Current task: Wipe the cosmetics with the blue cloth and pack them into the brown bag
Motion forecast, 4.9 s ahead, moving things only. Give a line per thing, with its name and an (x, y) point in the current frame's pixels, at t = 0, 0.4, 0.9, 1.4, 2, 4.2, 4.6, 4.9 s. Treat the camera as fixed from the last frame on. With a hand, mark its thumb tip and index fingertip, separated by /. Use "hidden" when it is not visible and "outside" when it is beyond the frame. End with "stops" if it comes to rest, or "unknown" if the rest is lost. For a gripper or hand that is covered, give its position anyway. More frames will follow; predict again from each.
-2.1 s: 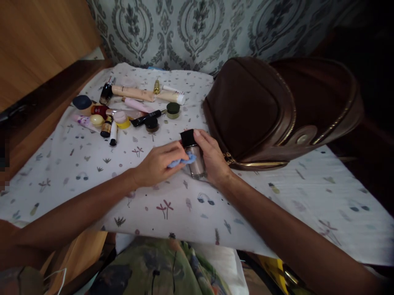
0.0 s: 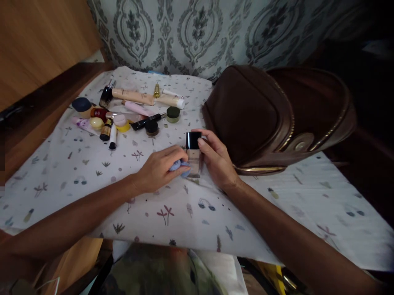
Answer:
blue cloth: (179, 166) (190, 169) (176, 163) (193, 187) (269, 217) (233, 196) (235, 197) (240, 195)
foundation bottle with black cap: hidden (194, 148) (198, 156) (278, 151) outside hidden hidden hidden
left hand: (189, 165)/(184, 164) (197, 168)/(194, 169) (186, 151)/(181, 153) (219, 166)/(194, 144) (293, 200)/(262, 186) (246, 185)/(235, 182) (247, 184)/(236, 181) (256, 185)/(244, 182)

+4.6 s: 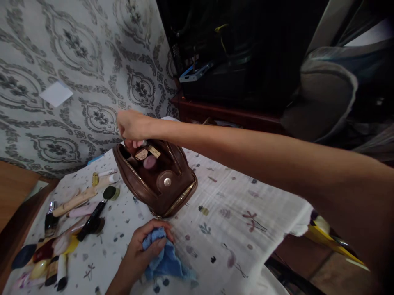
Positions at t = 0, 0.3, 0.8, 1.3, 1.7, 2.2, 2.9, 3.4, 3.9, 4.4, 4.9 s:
blue cloth: (165, 256) (161, 257) (140, 266) (102, 253) (104, 253) (90, 252) (86, 263) (83, 272) (84, 276) outside outside
cream tube with white cap: (105, 181) (105, 181) (105, 181) (105, 181) (106, 184) (92, 188) (90, 242) (81, 250) (103, 238) (94, 282) outside
left hand: (164, 237)/(169, 230) (164, 237)/(169, 230) (142, 242)/(149, 234) (97, 243)/(104, 243) (99, 246)/(105, 242) (88, 248)/(87, 232) (83, 247)/(90, 233) (70, 254)/(77, 258) (57, 261)/(77, 258) (54, 273)/(75, 265) (45, 273)/(60, 275)
right hand: (113, 132)/(115, 129) (141, 137)/(155, 145) (88, 258)/(116, 256) (104, 210)/(106, 205) (107, 183)/(113, 177) (90, 193)/(107, 192) (87, 252)/(98, 230) (78, 257)/(93, 238) (88, 231)/(94, 234) (74, 275)/(81, 282) outside/(71, 285)

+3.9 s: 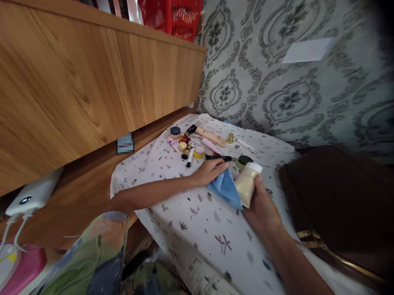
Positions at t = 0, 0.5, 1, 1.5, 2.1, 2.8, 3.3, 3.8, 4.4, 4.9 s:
blue cloth: (225, 186) (220, 192) (219, 186) (219, 179) (220, 180) (223, 189) (225, 191) (224, 190) (224, 190) (230, 184)
cream tube with white cap: (247, 184) (237, 200) (232, 188) (233, 177) (242, 180) (251, 186) (254, 191) (253, 183) (246, 182) (244, 184)
left hand: (230, 164)/(226, 172) (232, 169)/(230, 176) (228, 163)/(223, 170) (225, 157)/(224, 164) (227, 155)/(227, 164) (238, 179)/(237, 172) (238, 184)/(239, 175) (239, 178)/(236, 171) (236, 173)/(234, 170) (243, 157)/(241, 165)
right hand: (253, 172)/(241, 174) (228, 180)/(228, 189) (227, 181)/(226, 183) (235, 177)/(232, 173) (241, 184)/(240, 177) (266, 189)/(258, 186) (279, 186)/(262, 192) (287, 187)/(272, 181) (268, 191)/(255, 186) (255, 198)/(255, 212)

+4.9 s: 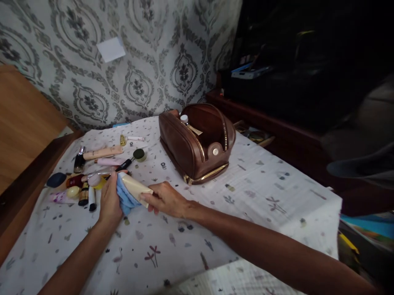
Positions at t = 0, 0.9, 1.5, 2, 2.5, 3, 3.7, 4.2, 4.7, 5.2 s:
blue cloth: (126, 197) (141, 189) (126, 212) (129, 213) (136, 205) (144, 226) (187, 223) (198, 204) (186, 148) (184, 154)
cream tube with white cap: (134, 188) (139, 169) (137, 190) (145, 197) (147, 189) (150, 194) (192, 164) (208, 152) (263, 121) (265, 106)
left hand: (114, 169)/(126, 172) (150, 166)/(142, 164) (138, 182)/(139, 174) (144, 195)/(136, 202) (156, 205)/(146, 188) (134, 194)/(137, 193) (193, 189)/(183, 202) (207, 173)/(203, 201) (186, 147)/(197, 138) (181, 152)/(197, 138)
right hand: (139, 198)/(148, 207) (153, 193)/(150, 187) (146, 179)/(148, 161) (139, 185)/(144, 168) (137, 191)/(151, 171) (153, 220)/(149, 194) (193, 182)/(192, 159) (228, 162)/(215, 166) (271, 129)/(250, 131) (264, 123)/(253, 116)

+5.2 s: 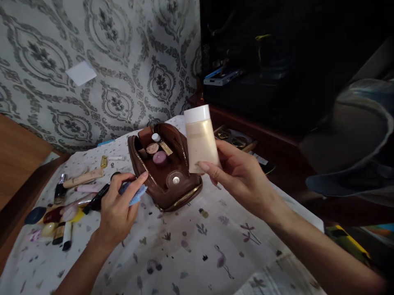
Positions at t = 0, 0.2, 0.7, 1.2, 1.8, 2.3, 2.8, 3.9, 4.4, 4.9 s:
blue cloth: (134, 193) (134, 192) (134, 193) (135, 192) (135, 192) (136, 193) (136, 192) (113, 217) (119, 215) (120, 219)
cream tube with white cap: (201, 140) (186, 133) (158, 138) (144, 150) hidden hidden (144, 147) hidden hidden hidden
left hand: (134, 188)/(147, 173) (134, 189)/(147, 174) (135, 189)/(147, 173) (136, 189)/(147, 174) (136, 189)/(147, 174) (137, 189)/(148, 173) (136, 191)/(146, 173) (117, 214)/(122, 204) (123, 213)/(127, 204) (125, 219)/(129, 206)
right hand: (199, 162)/(195, 148) (189, 154)/(190, 138) (165, 138)/(166, 139) (147, 146)/(141, 148) (150, 146)/(143, 148) (151, 150)/(143, 148) (149, 139)/(146, 142) (147, 145)/(143, 142) (145, 143)/(142, 142) (143, 143)/(143, 153)

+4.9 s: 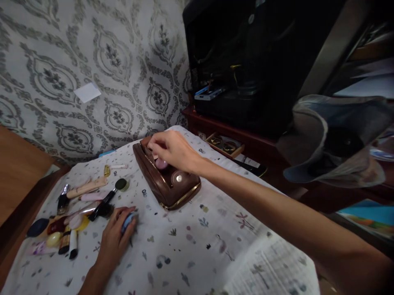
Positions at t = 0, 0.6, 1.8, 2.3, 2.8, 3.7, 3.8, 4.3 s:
blue cloth: (128, 220) (117, 223) (26, 247) hidden hidden (98, 231) (90, 226) hidden
pale pink tube: (92, 197) (92, 197) (92, 197) (92, 197) (98, 205) (115, 228) (113, 229) (114, 231)
left hand: (132, 220)/(135, 209) (118, 228)/(124, 220) (22, 245)/(27, 230) (81, 204)/(88, 195) unknown
right hand: (151, 146)/(151, 156) (124, 247)/(124, 255) (108, 241)/(113, 238) (109, 240)/(114, 239) (112, 237)/(115, 236) (112, 226)/(117, 220) (113, 226)/(117, 220) (114, 229)/(117, 223)

